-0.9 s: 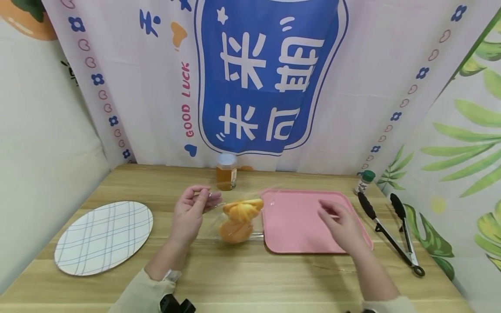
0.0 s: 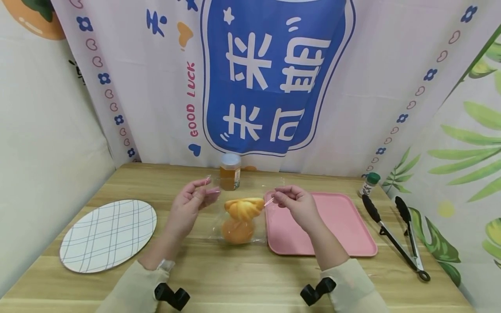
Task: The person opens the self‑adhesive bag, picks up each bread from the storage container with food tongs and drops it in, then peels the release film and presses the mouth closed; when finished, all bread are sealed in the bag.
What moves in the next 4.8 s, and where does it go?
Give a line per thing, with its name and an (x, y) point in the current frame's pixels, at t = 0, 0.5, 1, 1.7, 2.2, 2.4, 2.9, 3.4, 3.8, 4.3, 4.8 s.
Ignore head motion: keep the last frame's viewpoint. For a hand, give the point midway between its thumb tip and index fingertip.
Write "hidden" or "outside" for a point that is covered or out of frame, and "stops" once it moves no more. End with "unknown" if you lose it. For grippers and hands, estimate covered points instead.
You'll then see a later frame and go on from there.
clear plastic bag of bread: (241, 217) (242, 216) (242, 218) (242, 220) (242, 220) (242, 220) (244, 222) (243, 223) (242, 223) (244, 224) (232, 236)
left hand: (204, 184) (207, 190) (205, 190) (210, 195) (210, 194) (209, 194) (220, 197) (226, 200) (223, 202) (219, 199) (205, 196)
right hand: (268, 192) (271, 192) (274, 194) (276, 199) (273, 198) (273, 196) (273, 199) (238, 201) (246, 208) (263, 204) (249, 203)

